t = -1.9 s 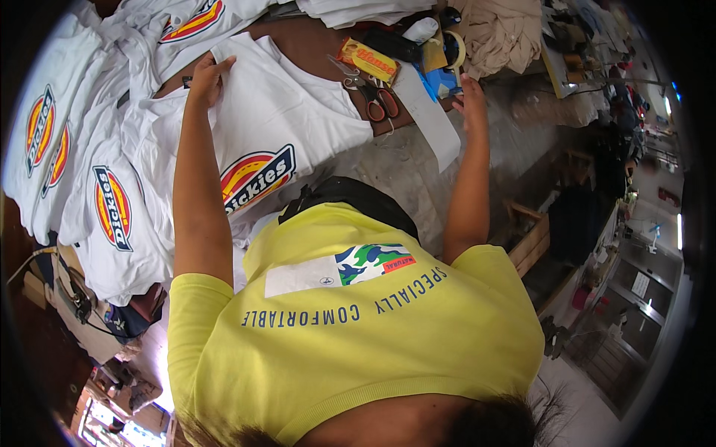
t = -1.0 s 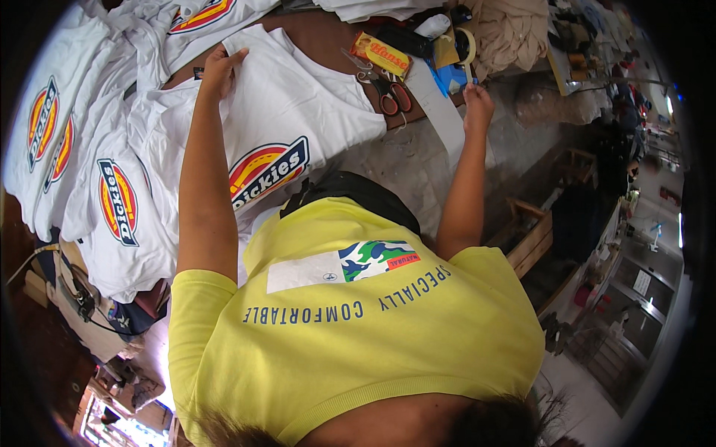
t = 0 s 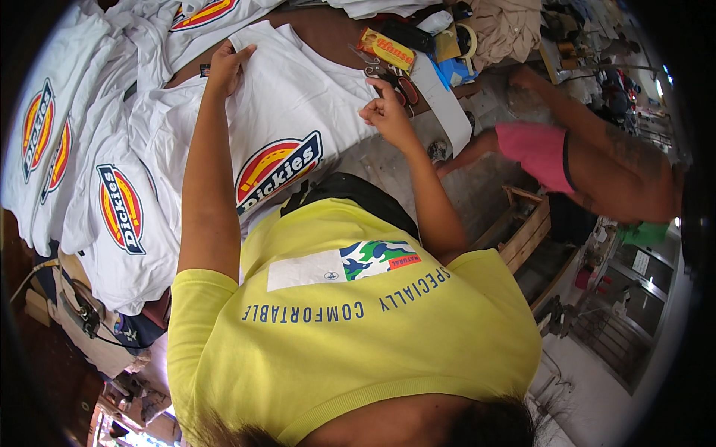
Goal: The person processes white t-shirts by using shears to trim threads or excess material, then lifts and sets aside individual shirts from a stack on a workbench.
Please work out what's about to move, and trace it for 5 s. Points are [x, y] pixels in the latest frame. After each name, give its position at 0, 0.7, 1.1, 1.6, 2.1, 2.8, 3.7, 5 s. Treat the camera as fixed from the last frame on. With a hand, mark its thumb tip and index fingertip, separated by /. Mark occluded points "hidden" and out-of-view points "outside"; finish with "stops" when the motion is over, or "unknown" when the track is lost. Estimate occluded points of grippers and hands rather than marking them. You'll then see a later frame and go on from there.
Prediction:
white Dickies tank top: [293, 123] [287, 122] [288, 117] [283, 128] [273, 130] [273, 151] [263, 138] [255, 133]
left hand: [254, 47]/[253, 39] [254, 47]/[252, 39] [260, 64]/[258, 31] [284, 117]/[283, 76] [192, 91]/[203, 80] [167, 153]/[197, 118] [212, 89]/[199, 79] [127, 143]/[123, 137]
right hand: [363, 112]/[367, 90] [348, 105]/[360, 95] [344, 92]/[354, 84] [314, 55]/[308, 51] [384, 122]/[385, 109] [373, 160]/[370, 159] [384, 97]/[388, 87] [302, 0]/outside

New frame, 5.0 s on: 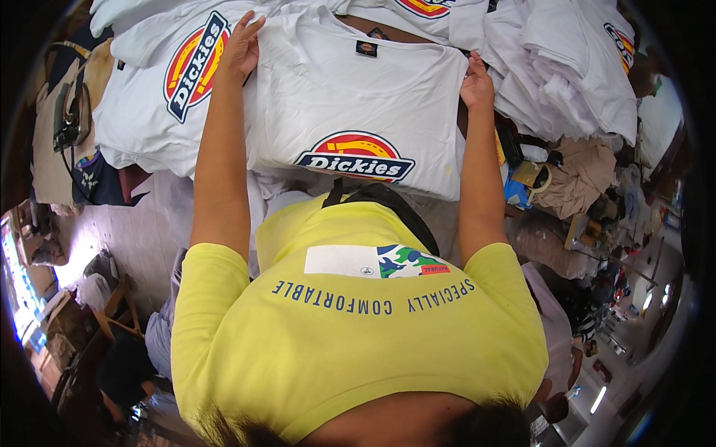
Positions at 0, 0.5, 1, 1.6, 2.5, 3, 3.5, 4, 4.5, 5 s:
white Dickies tank top: [358, 117] [361, 140] [359, 143] [346, 135] [339, 135] [356, 144] [355, 141] [356, 135] [352, 144] [251, 235]
left hand: [261, 22]/[256, 13] [259, 159]/[253, 131] [264, 168]/[258, 151] [291, 139]/[283, 123] [244, 170]/[238, 173] [280, 206]/[281, 202] [273, 197]/[270, 183] [254, 182]/[253, 172] [220, 165]/[219, 166] unknown
right hand: [471, 60]/[472, 53] [460, 157]/[467, 141] [458, 161]/[467, 149] [359, 42]/[354, 40] [380, 35]/[377, 34] [422, 102]/[412, 96] [407, 88]/[401, 82] [452, 200]/[460, 188] [473, 177]/[478, 172] [636, 139]/[644, 108]

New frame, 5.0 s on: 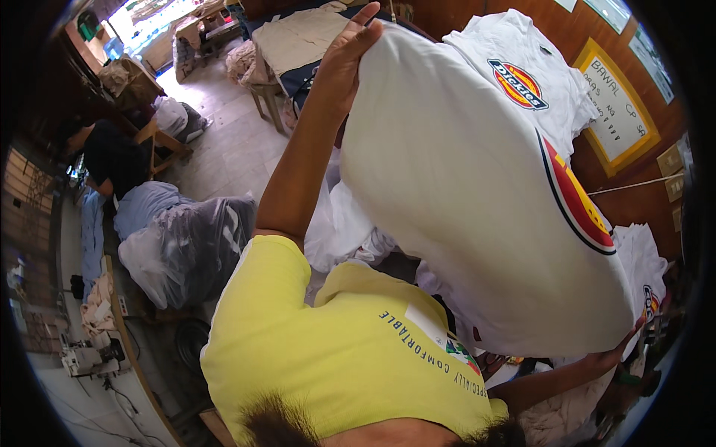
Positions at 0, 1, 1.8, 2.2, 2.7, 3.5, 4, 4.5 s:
white Dickies tank top: [481, 207] [473, 179] [492, 195] [502, 235] [503, 246] [590, 295] [576, 420] [624, 296]
left hand: [369, 24]/[381, 13] [366, 79]/[372, 44] [492, 112]/[503, 108] [566, 242]/[585, 230] [558, 231]/[580, 234] [573, 422]/[575, 442] [566, 384]/[589, 384] [560, 420]/[569, 421]
right hand: [627, 338]/[641, 321] [605, 307]/[623, 291] [601, 236]/[606, 231] [581, 256]/[602, 230] [546, 284]/[560, 267] [535, 269]/[542, 260] [533, 253]/[543, 238] [636, 290]/[644, 295]

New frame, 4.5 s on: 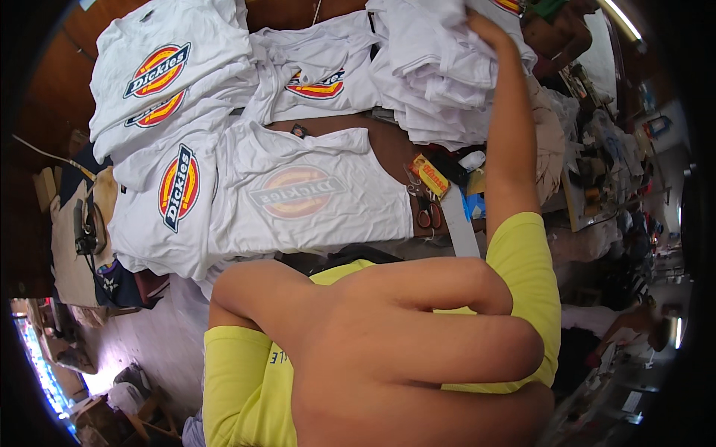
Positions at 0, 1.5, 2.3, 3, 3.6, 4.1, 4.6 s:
white Dickies tank top: [442, 39] [402, 86] [402, 86] hidden hidden hidden hidden
inside-out white tank top: [308, 190] [296, 224] [304, 183] [314, 172] [309, 177] [283, 172] [289, 181]
left hand: [504, 365]/[516, 372] [142, 244]/[146, 229] [254, 213]/[244, 193] [260, 213]/[261, 194] [219, 249]/[217, 242] [144, 189]/[140, 190] [303, 238]/[309, 246]
right hand: [448, 14]/[463, 6] [498, 188]/[499, 178] [361, 186]/[367, 165] [393, 188]/[394, 173] [412, 224]/[418, 210] [366, 231]/[366, 221] [433, 220]/[438, 205]

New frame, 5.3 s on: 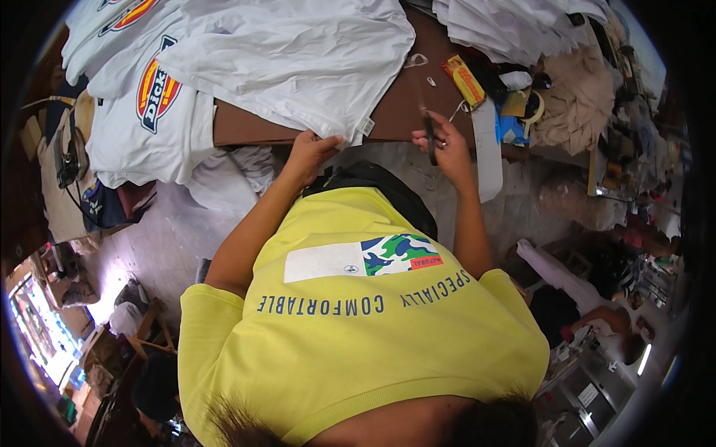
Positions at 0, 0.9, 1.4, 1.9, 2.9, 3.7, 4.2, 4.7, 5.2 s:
black-handled shears: [427, 125] [389, 140] [378, 136] [384, 140] [378, 133] [374, 131] [368, 126] [364, 125] [361, 124]
left hand: [338, 133]/[335, 131] [341, 128]/[336, 116] [343, 130]/[339, 118] [336, 122]/[332, 110] [337, 123]/[333, 107] [335, 119]/[332, 110] [330, 119]/[326, 108] [325, 117]/[319, 107] [321, 114]/[313, 108]
right hand: [421, 140]/[426, 112] [392, 171]/[404, 136] [379, 165]/[389, 130] [387, 167]/[395, 134] [377, 167]/[387, 130] [373, 163]/[384, 128] [370, 160]/[379, 124] [366, 157]/[375, 120] [361, 154]/[370, 119]

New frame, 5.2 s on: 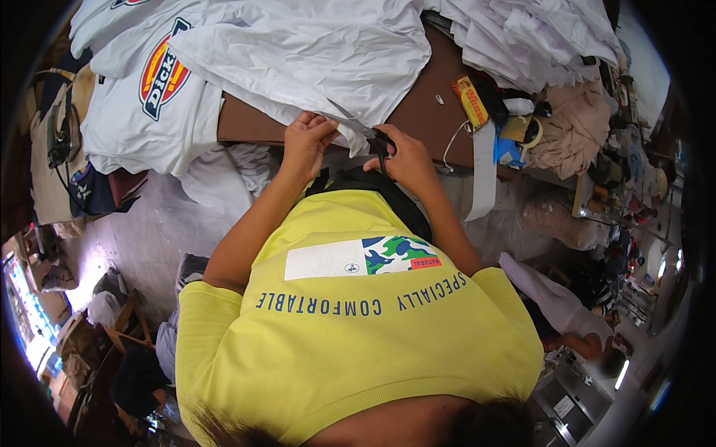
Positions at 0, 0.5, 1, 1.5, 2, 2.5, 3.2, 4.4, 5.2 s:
inside-out white tank top: [309, 58] [308, 59] [307, 58] [304, 55] [302, 54] [302, 54] [302, 51] [321, 45] [298, 70]
black-handled shears: [370, 134] [368, 133] [365, 132] [362, 131] [359, 127] [348, 122] [353, 123] [456, 145] [417, 131]
left hand: [333, 121]/[325, 114] [326, 119]/[321, 109] [320, 115]/[314, 105] [322, 116]/[316, 104] [322, 116]/[317, 105] [310, 111]/[306, 99] [316, 112]/[311, 101] [232, 76]/[230, 67] [203, 135]/[210, 129]
right hand: [368, 165]/[380, 131] [369, 162]/[378, 130] [361, 162]/[373, 125] [360, 158]/[371, 126] [366, 151]/[369, 125] [348, 153]/[361, 117] [350, 150]/[360, 117] [444, 150]/[457, 125] [398, 143]/[401, 111]

